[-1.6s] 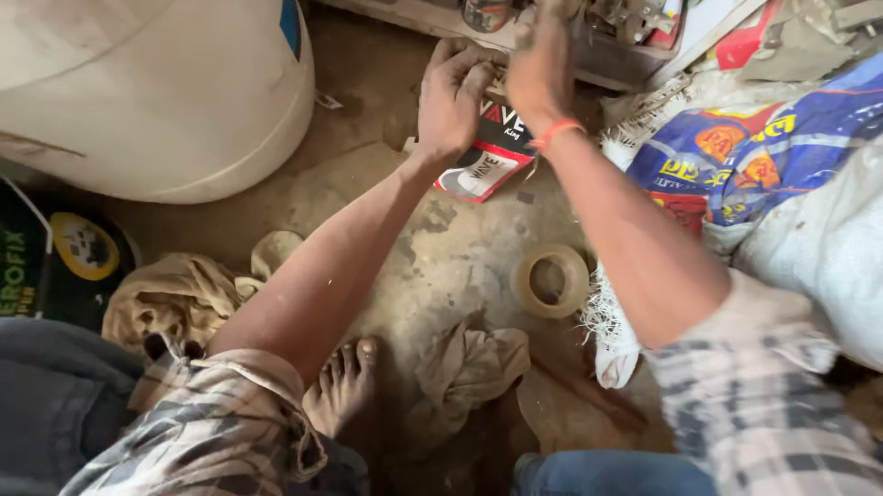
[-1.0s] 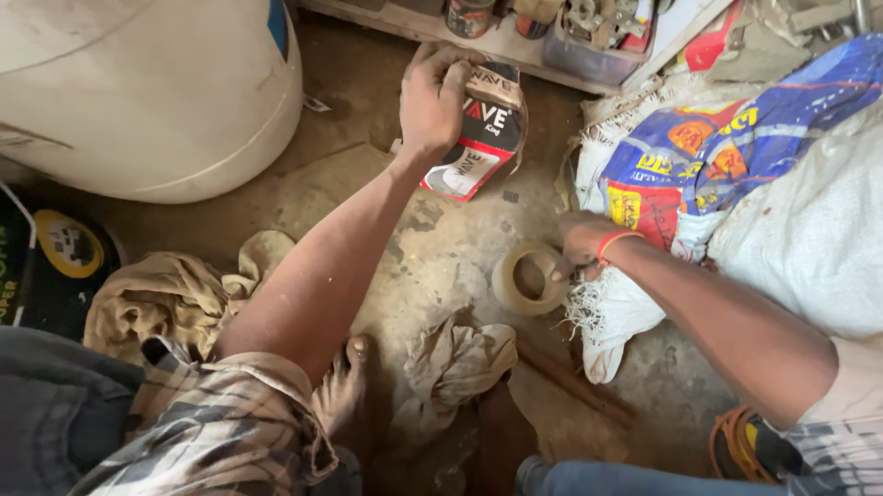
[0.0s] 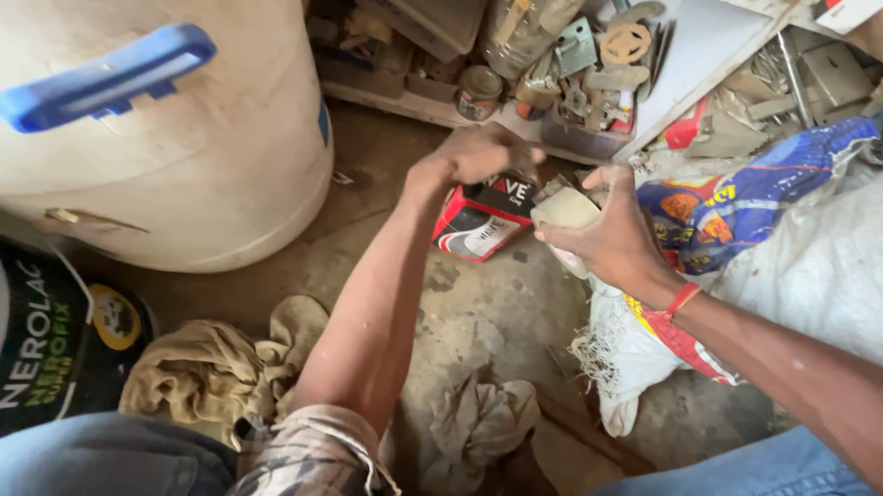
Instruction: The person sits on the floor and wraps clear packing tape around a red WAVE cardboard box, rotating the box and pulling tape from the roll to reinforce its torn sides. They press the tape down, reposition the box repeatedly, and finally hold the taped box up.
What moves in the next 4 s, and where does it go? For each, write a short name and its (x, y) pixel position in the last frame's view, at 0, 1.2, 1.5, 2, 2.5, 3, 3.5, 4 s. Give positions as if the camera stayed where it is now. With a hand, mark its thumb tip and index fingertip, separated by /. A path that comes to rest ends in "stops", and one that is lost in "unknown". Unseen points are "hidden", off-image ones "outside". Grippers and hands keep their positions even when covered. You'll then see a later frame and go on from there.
red and black WAVE cardboard box: (486, 215) (485, 207) (485, 198) (487, 198) (489, 195) (495, 200) (499, 201) (499, 207)
roll of clear packing tape: (568, 223) (529, 287) (506, 258) (510, 247) (511, 249) (518, 250) (489, 274) (481, 272)
left hand: (535, 162)/(527, 166) (510, 155)/(509, 148) (517, 137)/(520, 119) (509, 148)/(504, 128) (505, 138)/(512, 134) (526, 156)/(521, 150) (530, 171)/(525, 160) (507, 232)/(533, 156)
right hand: (541, 232)/(596, 178) (510, 227)/(505, 253) (515, 199)/(503, 231) (506, 195)/(498, 225) (505, 199)/(496, 226) (508, 201)/(499, 218) (491, 240)/(479, 242) (492, 238)/(485, 236)

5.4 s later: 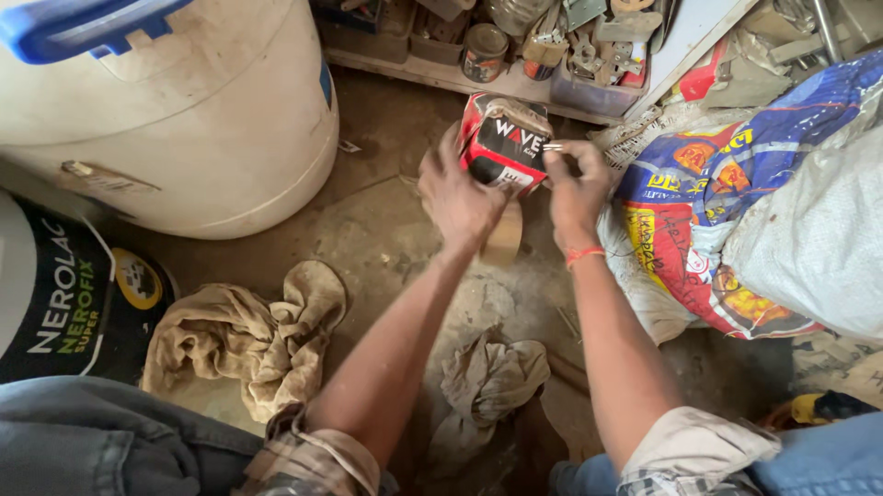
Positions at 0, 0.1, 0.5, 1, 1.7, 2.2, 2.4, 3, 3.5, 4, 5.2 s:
red and black WAVE cardboard box: (504, 143) (498, 146) (507, 144) (500, 149) (495, 148) (497, 149) (499, 148) (489, 161) (533, 207) (503, 194) (454, 165)
roll of clear packing tape: (501, 231) (505, 226) (489, 225) (491, 232) (457, 245) (457, 241) (431, 242) (355, 215) stops
crumpled strip of used tape: hidden (419, 180) (419, 180) (419, 180) (419, 180) (419, 180) (419, 180) (419, 180) (439, 215) (462, 254) (505, 193)
left hand: (515, 188)/(452, 133) (508, 185)/(432, 181) (505, 189)/(485, 187) (510, 197)/(508, 198) (478, 216)/(476, 215) (479, 212)/(484, 210) (463, 222)/(454, 211) (401, 193)/(387, 171) (483, 167)/(470, 181) (445, 234)/(445, 245) (515, 300)/(525, 295)
right hand: (550, 156)/(559, 152) (541, 153)/(549, 149) (550, 168)/(555, 163) (533, 184)/(529, 186) (501, 149)/(536, 104) (512, 168)/(535, 120) (503, 177)/(541, 118) (526, 93)/(516, 104) (628, 175)/(590, 173) (538, 116)/(528, 119) (552, 185)/(554, 180)

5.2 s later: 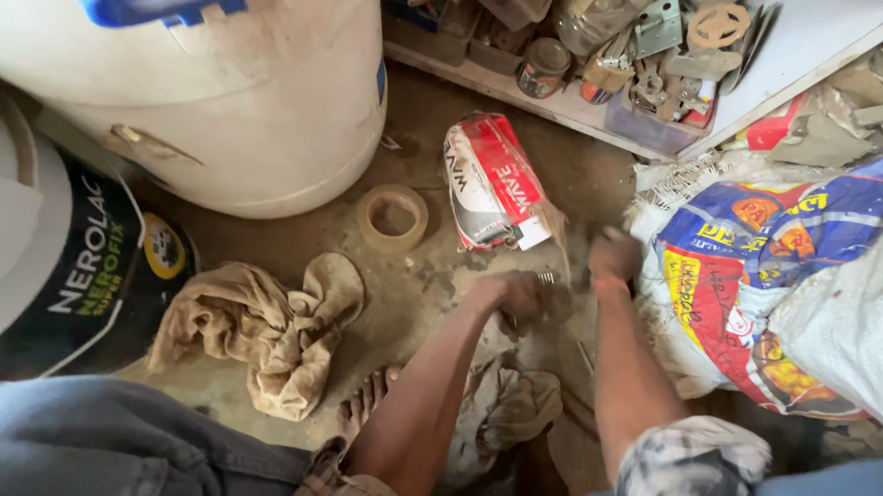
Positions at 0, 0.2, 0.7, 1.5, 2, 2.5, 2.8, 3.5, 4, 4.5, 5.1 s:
red and black WAVE cardboard box: (493, 182) (493, 182) (501, 180) (535, 184) (527, 194) (527, 194) (526, 195) (536, 192) (532, 184) (540, 182) (547, 178)
crumpled strip of used tape: (555, 229) (555, 229) (555, 229) (555, 229) (555, 229) (555, 229) (555, 229) (586, 294) (647, 210) (654, 173) (859, 220)
left hand: (536, 327)/(547, 324) (523, 253)/(530, 252) (483, 168)/(458, 148) (537, 166)/(497, 153) (538, 104)/(513, 89) (529, 153)/(498, 155) (491, 162)/(492, 171) (562, 206)/(536, 146) (561, 226)/(560, 161) (566, 228)/(569, 171) (576, 206)/(568, 153)
right hand: (592, 214)/(594, 209) (592, 191)/(594, 187) (536, 160)/(547, 170) (550, 192)/(554, 216) (555, 181)/(556, 181) (558, 178)/(560, 166) (564, 183)/(559, 188) (564, 277)/(563, 270) (622, 225)/(617, 241) (657, 206)/(652, 219) (768, 212)/(748, 187)

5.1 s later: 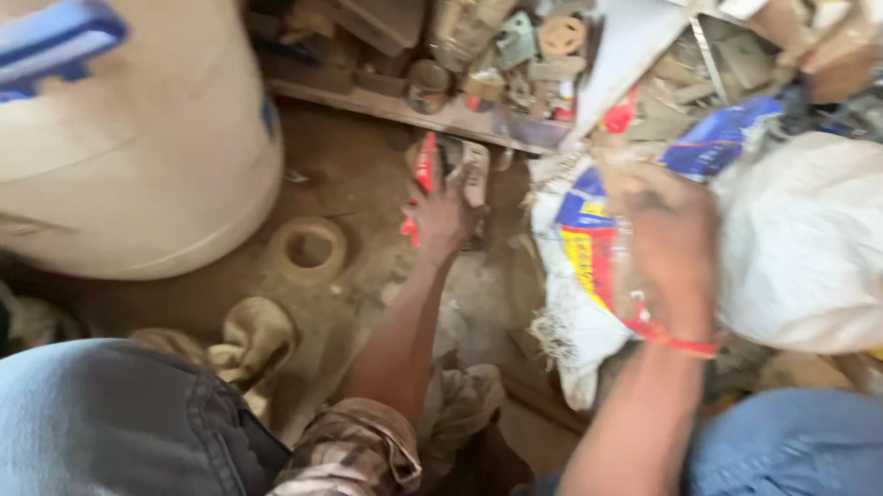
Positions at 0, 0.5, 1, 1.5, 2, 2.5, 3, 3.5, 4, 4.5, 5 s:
red and black WAVE cardboard box: (448, 186) (448, 190) (443, 182) (440, 184) (443, 188) (427, 171) stops
roll of clear packing tape: (309, 249) (309, 249) (309, 249) (309, 249) (323, 231) (447, 131) (479, 108) outside (615, 48) (615, 45) (618, 36)
crumpled strip of used tape: (620, 186) hidden hidden hidden hidden hidden hidden (503, 249) stops
left hand: (478, 207)/(462, 160) (418, 193)/(419, 207) (415, 208)/(413, 212) (374, 195)/(363, 196) (345, 219)/(312, 206) (431, 178)/(419, 136) (448, 143)/(444, 106) (468, 63)/(463, 34) (558, 107)/(554, 88) (564, 120)/(553, 94) (551, 100)/(547, 73)
right hand: (611, 186)/(595, 168) (485, 206)/(504, 194) (412, 204)/(425, 201) (412, 202)/(424, 211) (445, 185)/(465, 171) (430, 162)/(434, 145) (451, 151)/(463, 140) (491, 100)/(507, 59) (569, 142)/(593, 116) (567, 139)/(593, 106) (571, 138)/(598, 104)

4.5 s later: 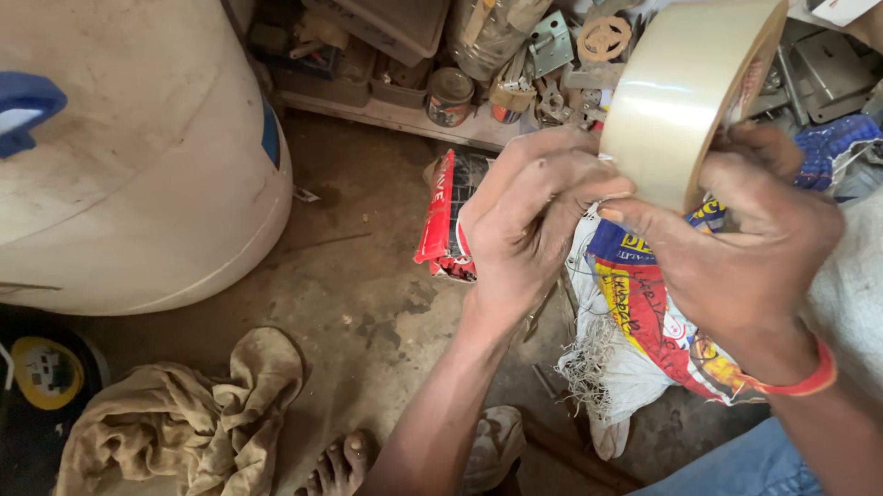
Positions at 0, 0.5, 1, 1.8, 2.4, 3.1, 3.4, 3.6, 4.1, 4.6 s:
roll of clear packing tape: (693, 107) (701, 104) (687, 114) (688, 116) (659, 124) (661, 117) (630, 130) (579, 177) (531, 217) (531, 226)
left hand: (611, 180)/(599, 153) (597, 161)/(593, 131) (588, 174)/(575, 144) (589, 168)/(577, 144) (564, 145)/(552, 134) (591, 175)/(566, 153) (564, 155)/(545, 132) (496, 138)/(535, 85) (487, 163)/(510, 146) (500, 158)/(520, 147)
right hand: (614, 201)/(650, 166) (619, 205)/(659, 167) (621, 204)/(647, 175) (615, 213)/(648, 175) (612, 191)/(627, 157) (604, 206)/(630, 169) (609, 212)/(627, 174) (621, 238)/(596, 198) (566, 273)/(537, 214) (554, 275)/(524, 205)

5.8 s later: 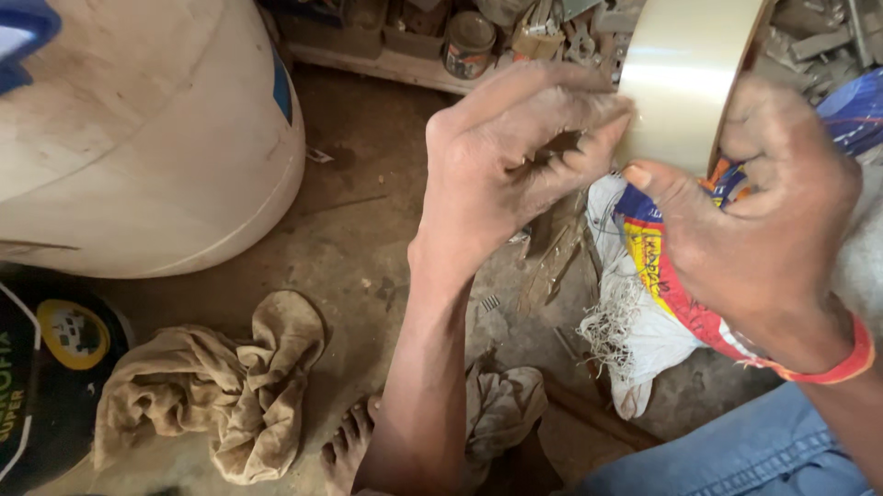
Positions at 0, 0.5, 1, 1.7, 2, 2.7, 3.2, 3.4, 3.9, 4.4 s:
roll of clear packing tape: (690, 83) (652, 100) (656, 107) (637, 102) (642, 98) (651, 95) (664, 83) (655, 91) (663, 91) (663, 90)
left hand: (621, 122)/(609, 99) (623, 116)/(598, 94) (610, 119)/(596, 110) (557, 98)/(550, 99) (564, 95)/(567, 84) (539, 89)/(545, 81) (569, 105)/(566, 86) (569, 115)/(557, 102) (576, 115)/(567, 97) (569, 113)/(558, 114)
right hand: (631, 153)/(682, 103) (631, 146)/(651, 91) (602, 161)/(643, 100) (589, 167)/(629, 101) (590, 163)/(631, 100) (596, 158)/(637, 90) (609, 162)/(650, 97) (606, 167)/(644, 104) (608, 167)/(647, 103) (619, 149)/(650, 86)

